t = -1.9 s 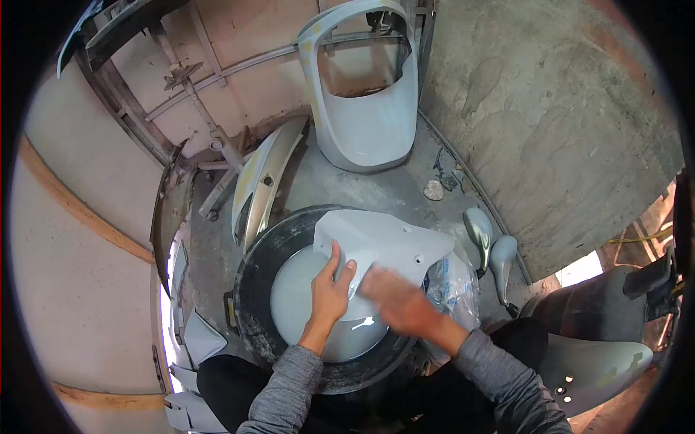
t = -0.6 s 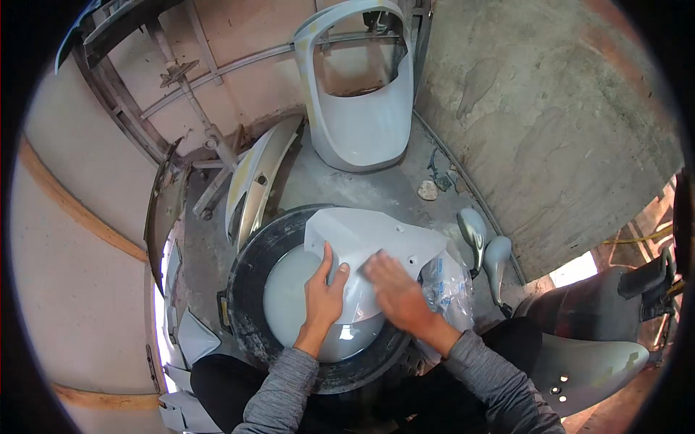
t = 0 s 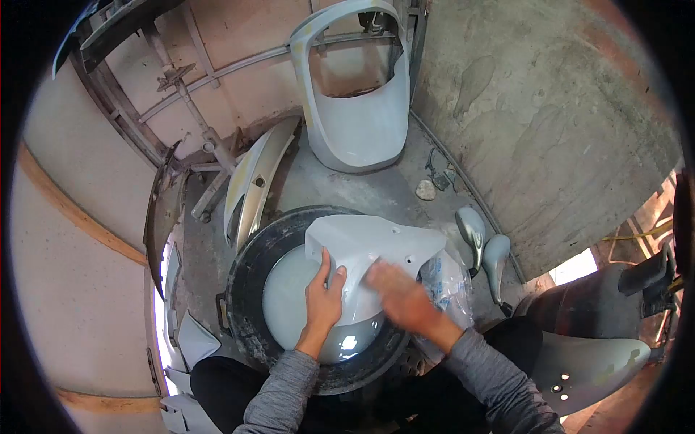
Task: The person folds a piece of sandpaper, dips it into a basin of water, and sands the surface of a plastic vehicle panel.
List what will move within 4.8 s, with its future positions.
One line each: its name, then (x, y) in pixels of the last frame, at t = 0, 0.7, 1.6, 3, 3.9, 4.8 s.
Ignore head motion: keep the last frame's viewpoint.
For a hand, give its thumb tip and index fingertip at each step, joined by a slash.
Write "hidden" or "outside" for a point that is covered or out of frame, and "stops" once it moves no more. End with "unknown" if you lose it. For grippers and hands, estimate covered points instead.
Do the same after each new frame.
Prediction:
folded dark gray sandpaper: (374, 272) (380, 272) (392, 251) (406, 240) (368, 279) (407, 252)
right hand: (383, 297)/(370, 280) (387, 292)/(379, 272) (395, 269)/(388, 251) (408, 254)/(404, 237) (379, 286)/(372, 267) (399, 270)/(399, 250)

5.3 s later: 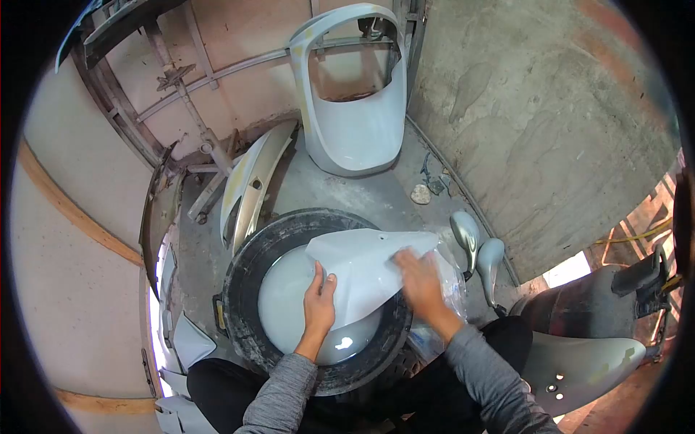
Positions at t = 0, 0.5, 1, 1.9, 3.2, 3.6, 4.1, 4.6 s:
folded dark gray sandpaper: (401, 258) (412, 251) (418, 245) (414, 247) (406, 259) (431, 235) stops
right hand: (400, 278)/(392, 262) (407, 277)/(398, 260) (420, 258)/(416, 244) (416, 265)/(416, 248) (418, 270)/(414, 254) (430, 251)/(426, 237) (433, 250)/(431, 234) (425, 251)/(422, 236)

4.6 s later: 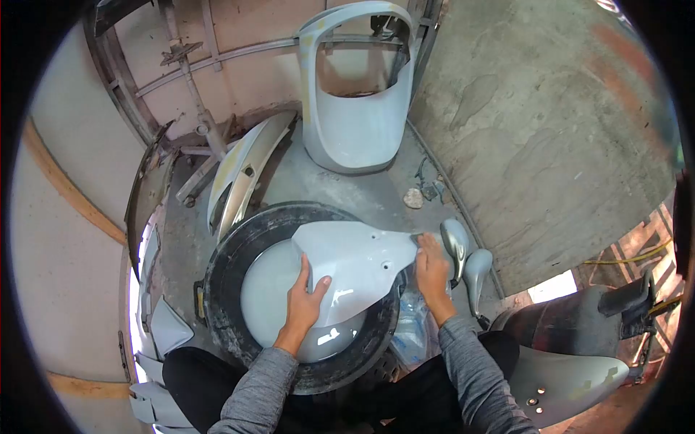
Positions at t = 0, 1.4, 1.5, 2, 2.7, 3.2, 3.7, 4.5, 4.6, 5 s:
folded dark gray sandpaper: (420, 240) (396, 257) (423, 238) (396, 244) (382, 251) (403, 238) (397, 239) (380, 255) (408, 242) (373, 266)
left hand: (327, 280)/(302, 255) (329, 285)/(301, 255) (330, 285)/(301, 255) (334, 288)/(301, 259) (343, 284)/(308, 255) (341, 286)/(309, 257) (339, 283)/(308, 258) (338, 280)/(308, 253) stops
right hand: (416, 255)/(414, 240) (398, 272)/(399, 255) (419, 249)/(421, 238) (401, 253)/(401, 238) (385, 268)/(381, 251) (402, 249)/(400, 239) (398, 248)/(395, 236) (387, 278)/(376, 263) (409, 253)/(408, 239) (384, 283)/(375, 266)

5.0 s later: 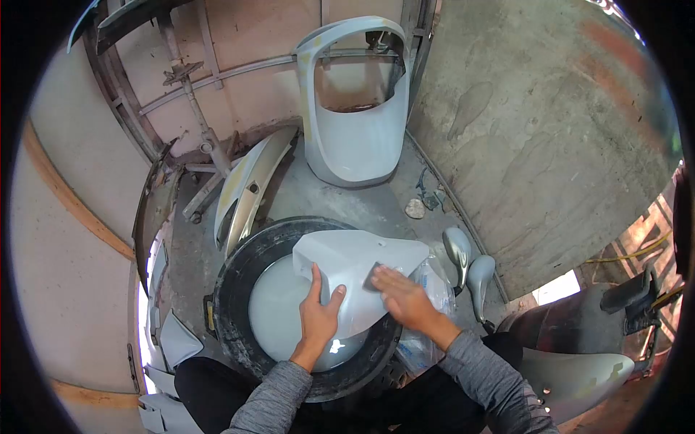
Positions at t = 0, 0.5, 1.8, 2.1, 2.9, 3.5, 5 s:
folded dark gray sandpaper: (376, 277) (378, 274) (400, 260) (389, 265) (398, 259) (399, 246) (384, 257)
right hand: (387, 293)/(378, 277) (388, 292)/(381, 275) (408, 274)/(401, 260) (399, 279)/(392, 265) (404, 273)/(398, 256) (399, 256)/(394, 246) (392, 275)/(386, 260)

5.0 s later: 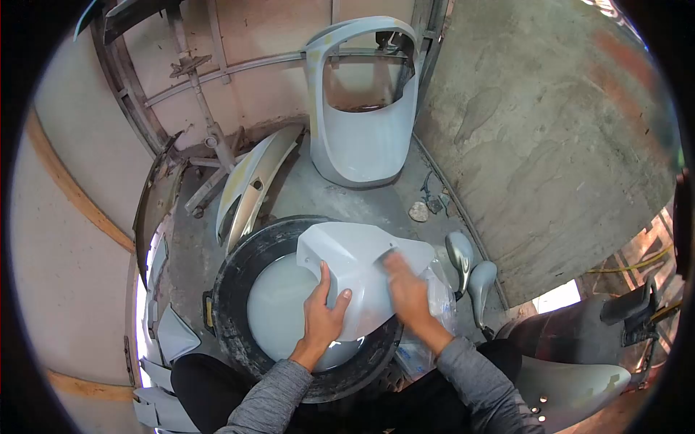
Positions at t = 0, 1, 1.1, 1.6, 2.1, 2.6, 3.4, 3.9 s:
folded dark gray sandpaper: (388, 260) (421, 255) (407, 263) (379, 269) (374, 270) (381, 265) (404, 272) (409, 268)
left hand: (348, 292)/(324, 263) (340, 293)/(318, 263) (340, 291)/(317, 261) (344, 293)/(321, 267) (336, 284)/(322, 263) (335, 286)/(323, 266) (332, 285)/(318, 265) (329, 283)/(316, 264)
right hand: (395, 279)/(389, 263) (423, 267)/(422, 253) (412, 278)/(409, 262) (389, 285)/(386, 269) (386, 285)/(383, 266) (385, 286)/(383, 265) (405, 292)/(407, 273) (409, 286)/(408, 268)

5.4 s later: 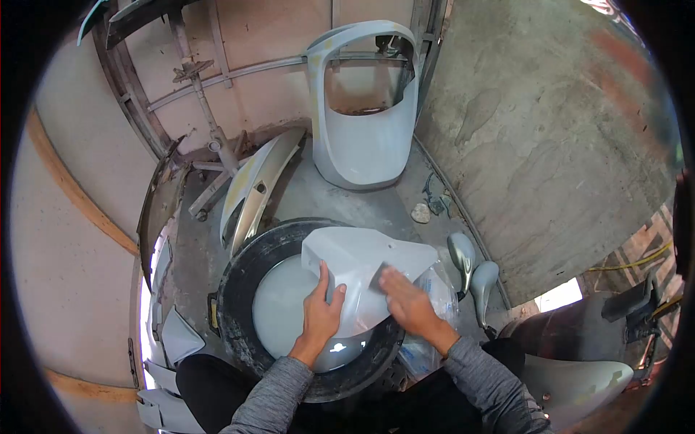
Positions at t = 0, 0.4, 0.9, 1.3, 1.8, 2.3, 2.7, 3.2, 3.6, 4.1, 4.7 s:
folded dark gray sandpaper: (382, 278) (411, 252) (416, 261) (395, 291) (406, 265) (411, 256) (419, 254) (402, 259) (415, 249) (366, 275) (378, 269)
right hand: (406, 277)/(400, 263) (412, 265)/(411, 249) (417, 280)/(417, 261) (403, 310)/(395, 291) (415, 281)/(411, 267) (415, 269)/(412, 257) (423, 266)/(421, 253) (413, 271)/(410, 257) (416, 264)/(414, 251) (383, 289)/(373, 274) (391, 286)/(383, 270)

